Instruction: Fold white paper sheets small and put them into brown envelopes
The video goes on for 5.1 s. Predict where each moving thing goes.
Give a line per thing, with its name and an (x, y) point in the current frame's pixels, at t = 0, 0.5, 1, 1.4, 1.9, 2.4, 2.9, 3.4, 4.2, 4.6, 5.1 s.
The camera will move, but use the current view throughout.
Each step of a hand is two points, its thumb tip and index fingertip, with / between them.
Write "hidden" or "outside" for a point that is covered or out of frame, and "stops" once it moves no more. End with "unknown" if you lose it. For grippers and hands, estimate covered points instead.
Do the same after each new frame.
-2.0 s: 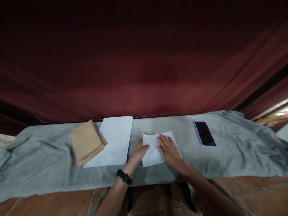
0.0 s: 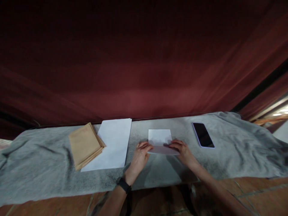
left hand: (147, 153)/(154, 149) (145, 162)/(158, 156) (154, 150)/(155, 149) (153, 149)/(154, 151) (152, 141)/(152, 142) (151, 143)/(148, 133) (151, 145)/(154, 137) (167, 155)/(166, 144) (160, 152)/(157, 141) (153, 149)/(149, 139) (160, 146)/(160, 136)
right hand: (172, 149)/(168, 147) (180, 160)/(166, 152) (173, 149)/(170, 149) (172, 148)/(170, 149) (171, 140)/(171, 142) (170, 140)/(171, 138) (169, 141)/(169, 139) (162, 145)/(159, 136) (165, 145)/(164, 135) (167, 144)/(169, 134) (164, 142)/(165, 133)

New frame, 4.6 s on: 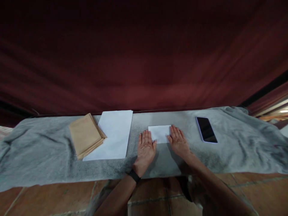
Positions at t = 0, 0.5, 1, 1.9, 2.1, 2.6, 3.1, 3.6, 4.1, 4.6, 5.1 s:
left hand: (154, 141)/(150, 132) (161, 139)/(162, 130) (156, 138)/(155, 129) (156, 138)/(155, 127) (159, 141)/(161, 131) (158, 139)/(153, 130) (157, 139)/(152, 130) (155, 138)/(151, 129) (149, 132)/(147, 129) (152, 128)/(153, 126) (156, 139)/(151, 125)
right hand: (169, 137)/(171, 128) (166, 135)/(167, 127) (160, 138)/(162, 129) (169, 136)/(169, 126) (161, 139)/(161, 130) (167, 138)/(169, 127) (166, 139)/(167, 129) (167, 140)/(170, 129) (162, 144)/(168, 130) (163, 141)/(163, 130) (171, 132)/(170, 133)

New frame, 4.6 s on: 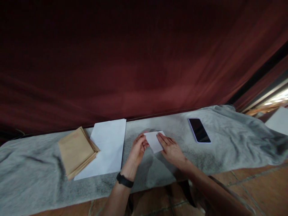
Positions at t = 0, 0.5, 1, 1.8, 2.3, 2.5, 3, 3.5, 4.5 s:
left hand: (146, 135)/(147, 133) (151, 147)/(146, 132) (145, 149)/(147, 137) (156, 154)/(154, 142) (152, 153)/(149, 141) (150, 152)/(148, 141) (155, 148)/(155, 137) (153, 146)/(147, 136) (150, 147)/(145, 137)
right hand: (158, 148)/(157, 136) (165, 138)/(165, 138) (168, 143)/(167, 138) (159, 147)/(159, 136) (165, 146)/(165, 136) (164, 147)/(166, 136) (154, 145)/(152, 136) (160, 144)/(162, 133) (157, 148)/(158, 136)

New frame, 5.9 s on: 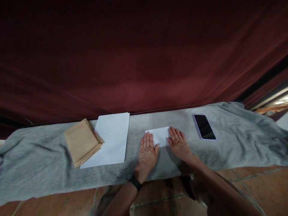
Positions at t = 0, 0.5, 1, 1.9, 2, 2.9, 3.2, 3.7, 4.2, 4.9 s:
left hand: (156, 146)/(152, 134) (154, 146)/(154, 135) (154, 144)/(150, 134) (165, 143)/(160, 133) (163, 143)/(157, 133) (161, 143)/(152, 132) (160, 143)/(152, 132) (156, 142)/(152, 132) (153, 141)/(148, 132) (147, 141)/(144, 131)
right hand: (169, 140)/(169, 129) (156, 143)/(154, 133) (160, 140)/(162, 129) (165, 139)/(165, 129) (165, 139)/(166, 129) (172, 139)/(171, 129) (165, 139)/(164, 128) (159, 142)/(159, 131) (164, 140)/(166, 129) (168, 139)/(168, 129)

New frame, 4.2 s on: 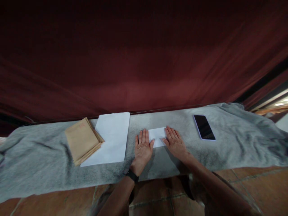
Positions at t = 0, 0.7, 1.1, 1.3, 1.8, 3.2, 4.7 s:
left hand: (152, 141)/(148, 131) (147, 141)/(144, 130) (158, 143)/(159, 132) (156, 142)/(157, 132) (154, 141)/(150, 131) (148, 132)/(145, 127) (157, 146)/(158, 134)
right hand: (164, 140)/(165, 129) (168, 138)/(168, 129) (158, 139)/(156, 130) (158, 139)/(156, 130) (163, 138)/(164, 128) (168, 133)/(167, 138) (155, 142)/(155, 133)

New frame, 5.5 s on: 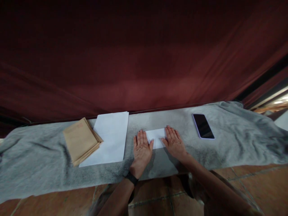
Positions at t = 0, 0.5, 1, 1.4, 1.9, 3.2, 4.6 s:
left hand: (151, 141)/(145, 132) (162, 142)/(157, 132) (157, 141)/(152, 131) (153, 143)/(153, 132) (153, 142)/(149, 131) (164, 152)/(161, 139) (152, 140)/(150, 131)
right hand: (163, 140)/(165, 128) (165, 139)/(166, 129) (165, 137)/(169, 128) (153, 142)/(153, 132) (157, 142)/(158, 131) (163, 141)/(166, 129) (155, 143)/(156, 133)

